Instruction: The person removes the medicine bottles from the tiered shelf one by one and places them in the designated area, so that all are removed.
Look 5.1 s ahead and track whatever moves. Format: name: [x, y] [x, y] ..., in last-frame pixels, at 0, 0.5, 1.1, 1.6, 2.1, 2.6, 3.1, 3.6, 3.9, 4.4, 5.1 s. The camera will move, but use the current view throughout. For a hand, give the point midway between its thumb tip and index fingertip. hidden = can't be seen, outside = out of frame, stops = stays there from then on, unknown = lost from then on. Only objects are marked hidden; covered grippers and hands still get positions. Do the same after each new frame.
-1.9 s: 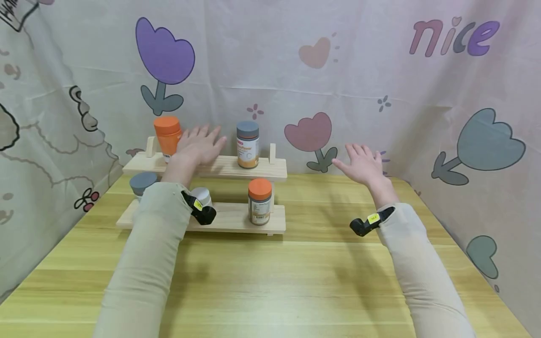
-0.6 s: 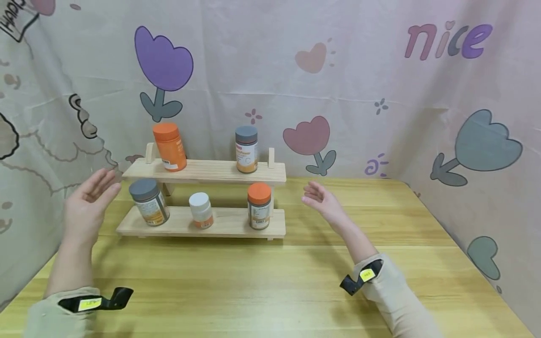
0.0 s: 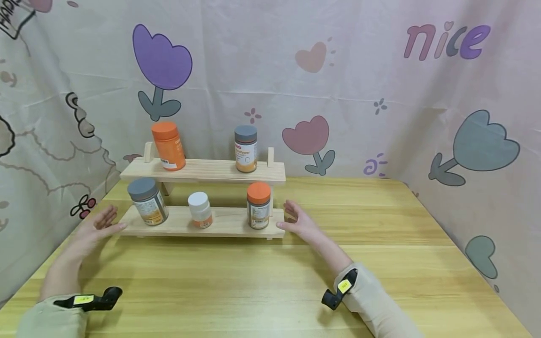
two-tier wooden shelf: [208, 170] [207, 170] [208, 170] [218, 173] [232, 174] [241, 175] stops
gray-capped bottle with white and orange label: [246, 149] [246, 149] [246, 149] [257, 151] [271, 153] [281, 154] stops
all-orange bottle: [169, 146] [169, 146] [169, 146] [179, 148] [193, 150] [203, 151] stops
dark bottle with orange cap: [259, 206] [259, 206] [259, 206] [271, 209] [285, 211] [295, 212] stops
small white bottle: [200, 210] [200, 210] [200, 210] [211, 213] [226, 215] [236, 216] stops
dark bottle with gray cap: [148, 202] [148, 202] [148, 202] [158, 204] [174, 205] [183, 207] stops
left hand: [107, 214] [121, 219] [122, 220] [131, 222] [144, 223] [152, 226] [154, 224] [156, 221] [155, 223] stops
right hand: [277, 213] [271, 219] [272, 221] [283, 225] [297, 227] [306, 228] [319, 219] [335, 179] [321, 162] [296, 140] [277, 141]

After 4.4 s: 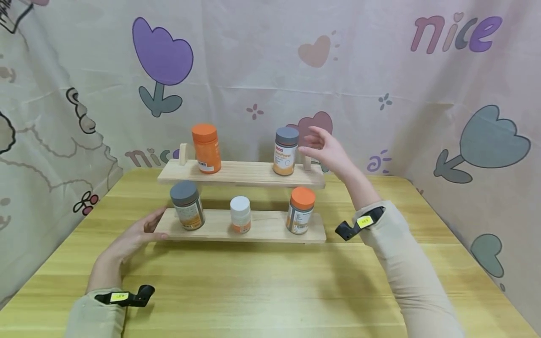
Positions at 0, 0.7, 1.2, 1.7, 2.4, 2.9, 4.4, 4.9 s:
gray-capped bottle with white and orange label: [286, 152] [285, 152] [290, 152] [312, 143] [348, 158] [351, 176] [349, 190] [347, 192]
right hand: [299, 137] [280, 138] [285, 139] [310, 129] [347, 145] [351, 166] [351, 183] [361, 172]

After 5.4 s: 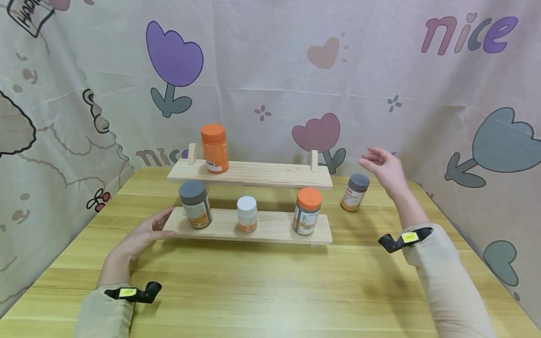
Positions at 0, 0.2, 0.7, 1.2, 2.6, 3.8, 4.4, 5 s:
all-orange bottle: [216, 148] [216, 148] [216, 148] [216, 148] [214, 149] [226, 148] [258, 143] [305, 142]
right hand: [361, 152] [346, 144] [301, 131] [255, 129] [207, 141] [218, 139] [252, 133] [301, 133]

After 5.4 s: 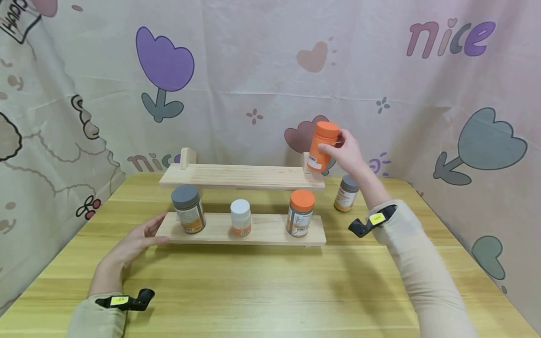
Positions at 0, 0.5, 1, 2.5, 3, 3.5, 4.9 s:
all-orange bottle: [322, 147] [357, 152] [385, 164] [388, 196] stops
right hand: [322, 138] [356, 144] [388, 158] [391, 192] [393, 197] [391, 203] [321, 201]

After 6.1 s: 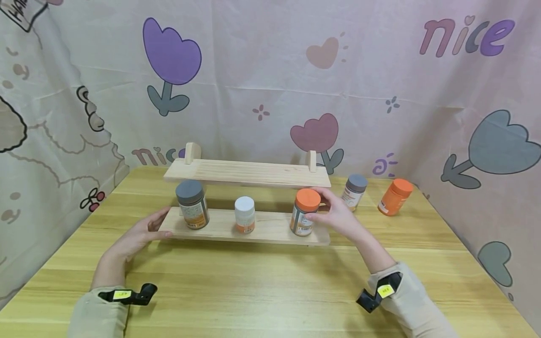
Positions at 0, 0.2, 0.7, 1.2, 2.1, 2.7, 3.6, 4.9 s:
dark bottle with orange cap: [305, 212] [305, 212] [307, 214] [321, 210] [363, 215] [367, 221] stops
right hand: [302, 204] [302, 204] [304, 206] [319, 201] [363, 206] [368, 213] [374, 210] [319, 185]

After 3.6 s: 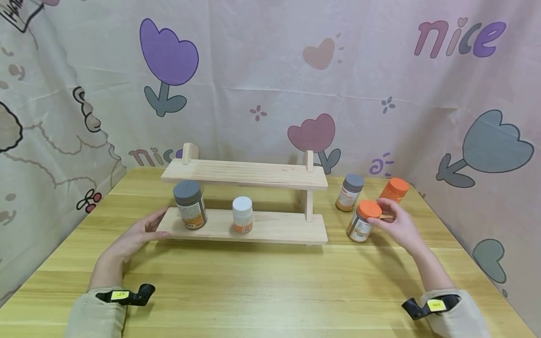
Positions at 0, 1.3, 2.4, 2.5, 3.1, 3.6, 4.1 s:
small white bottle: [243, 215] [243, 215] [243, 215] [243, 215] [242, 215] [244, 217] [257, 218]
right hand: [371, 209] [316, 184] [248, 205] [245, 207] [235, 211] [237, 213] [250, 213]

